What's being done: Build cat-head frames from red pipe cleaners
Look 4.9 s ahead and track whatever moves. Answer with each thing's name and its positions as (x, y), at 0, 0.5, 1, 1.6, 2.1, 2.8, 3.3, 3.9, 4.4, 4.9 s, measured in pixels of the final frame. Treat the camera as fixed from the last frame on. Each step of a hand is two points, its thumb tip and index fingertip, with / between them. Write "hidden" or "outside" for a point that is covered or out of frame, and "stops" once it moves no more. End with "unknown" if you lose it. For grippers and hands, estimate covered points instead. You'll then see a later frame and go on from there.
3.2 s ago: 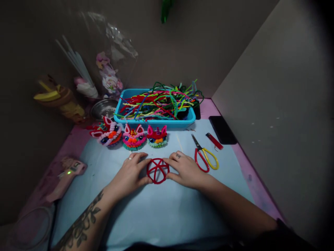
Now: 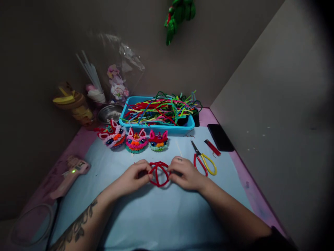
red spoked pipe-cleaner dome frame: (159, 174) (159, 167) (159, 159) (158, 166) (159, 164) (156, 171) (158, 167) (163, 167) (161, 165) (160, 165)
left hand: (153, 175)/(150, 179) (148, 161)/(150, 164) (140, 158)/(139, 159) (141, 170)/(153, 171) (142, 164)/(150, 157) (151, 167)/(152, 169) (155, 167)/(152, 172) (162, 178)/(162, 176) (161, 175)/(157, 182) (155, 168)/(152, 173)
right hand: (169, 176)/(168, 174) (166, 166)/(170, 171) (173, 159)/(173, 166) (173, 168)/(166, 169) (174, 164)/(168, 157) (173, 167)/(168, 161) (169, 176)/(161, 166) (167, 173)/(163, 172) (165, 175)/(162, 175) (170, 170)/(170, 156)

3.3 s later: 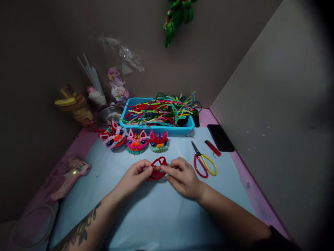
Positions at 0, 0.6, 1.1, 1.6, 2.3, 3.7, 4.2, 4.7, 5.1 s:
red spoked pipe-cleaner dome frame: (158, 168) (164, 168) (162, 166) (160, 165) (158, 167) (159, 170) (164, 169) stops
left hand: (155, 167)/(152, 173) (163, 179)/(163, 176) (161, 175)/(158, 182) (155, 169)/(152, 174) (145, 161)/(147, 159) (151, 169)/(153, 169) (157, 172)/(160, 172) (160, 176)/(160, 179) (161, 174)/(160, 177)
right hand: (169, 177)/(161, 167) (167, 173)/(164, 172) (165, 175)/(162, 176) (171, 171)/(170, 157) (175, 160)/(172, 157) (170, 169)/(163, 166) (164, 169)/(167, 173) (166, 171)/(171, 176) (165, 172)/(170, 177)

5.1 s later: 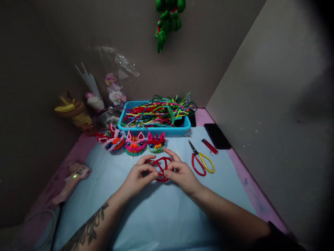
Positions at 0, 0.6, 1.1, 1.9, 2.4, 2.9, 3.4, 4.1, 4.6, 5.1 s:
long red pipe cleaner: hidden hidden hidden hidden hidden hidden hidden (107, 48) (99, 54) (182, 127)
left hand: (159, 174)/(158, 177) (145, 163)/(148, 163) (144, 172)/(154, 174) (160, 183)/(160, 160) (142, 166)/(141, 153) (136, 165)/(137, 155) (137, 161)/(140, 153) (136, 162)/(140, 156) (135, 160)/(139, 155) (144, 164)/(148, 161)
right hand: (163, 172)/(167, 177) (169, 162)/(165, 166) (172, 168)/(168, 172) (167, 166)/(163, 170) (168, 129)/(164, 131) (138, 115)/(134, 117) (144, 98)/(140, 99) (118, 22)/(120, 22) (118, 34)/(117, 30) (176, 161)/(166, 154)

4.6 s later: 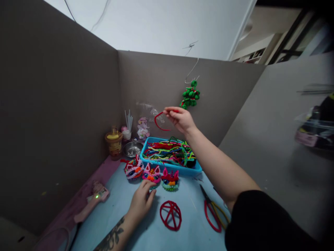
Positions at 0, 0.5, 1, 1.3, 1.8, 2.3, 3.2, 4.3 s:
long red pipe cleaner: (157, 116) (198, 168) (209, 164) (201, 163) (226, 227) (229, 221) (235, 246) (231, 247)
left hand: (154, 190)/(157, 186) (161, 197)/(164, 194) (162, 206)/(166, 202) (163, 202)/(168, 201) (166, 202)/(169, 199) (170, 199)/(171, 196) (172, 211)/(175, 202) (176, 208)/(175, 203)
right hand: (170, 111)/(169, 108) (192, 201)/(184, 190) (196, 197)/(190, 185) (193, 199)/(185, 188) (194, 204)/(183, 196) (184, 204)/(180, 204) (182, 209)/(179, 208) (182, 208)/(180, 211)

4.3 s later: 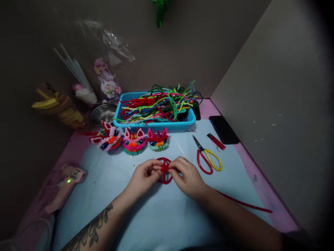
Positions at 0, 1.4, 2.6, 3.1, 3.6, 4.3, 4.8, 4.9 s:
red spoked pipe-cleaner dome frame: (164, 170) (164, 170) (166, 169) (164, 166) (163, 164) stops
long red pipe cleaner: (224, 195) (213, 178) (228, 186) (224, 192) (215, 186) stops
right hand: (171, 169)/(169, 172) (170, 170)/(166, 166) (170, 174)/(163, 171) (171, 171)/(165, 169) (171, 172)/(168, 173) (171, 171)/(168, 173) (171, 173)/(170, 178) (170, 172)/(170, 178)

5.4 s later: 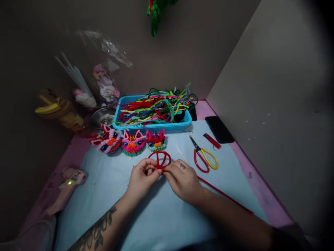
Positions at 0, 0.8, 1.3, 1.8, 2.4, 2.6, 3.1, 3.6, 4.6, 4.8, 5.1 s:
red spoked pipe-cleaner dome frame: (160, 162) (161, 165) (159, 164) (159, 166) (157, 161) (158, 162) (160, 168) (163, 170) (163, 167) stops
long red pipe cleaner: (210, 185) (209, 184) (209, 184) (216, 179) (219, 160) (214, 150) (211, 159) (192, 131) (197, 135) (198, 139) (200, 142)
left hand: (162, 170)/(156, 167) (162, 171)/(157, 166) (161, 169)/(156, 165) (160, 173)/(156, 168) (157, 164)/(150, 165) (158, 165)/(151, 166) (161, 171)/(153, 168) (162, 170)/(153, 166) (161, 169)/(158, 164) stops
right hand: (167, 172)/(164, 173) (167, 172)/(162, 172) (167, 172)/(164, 172) (165, 172)/(164, 175) (167, 178)/(163, 177) (167, 169)/(165, 166) (166, 168)/(166, 169) (168, 164)/(170, 164) stops

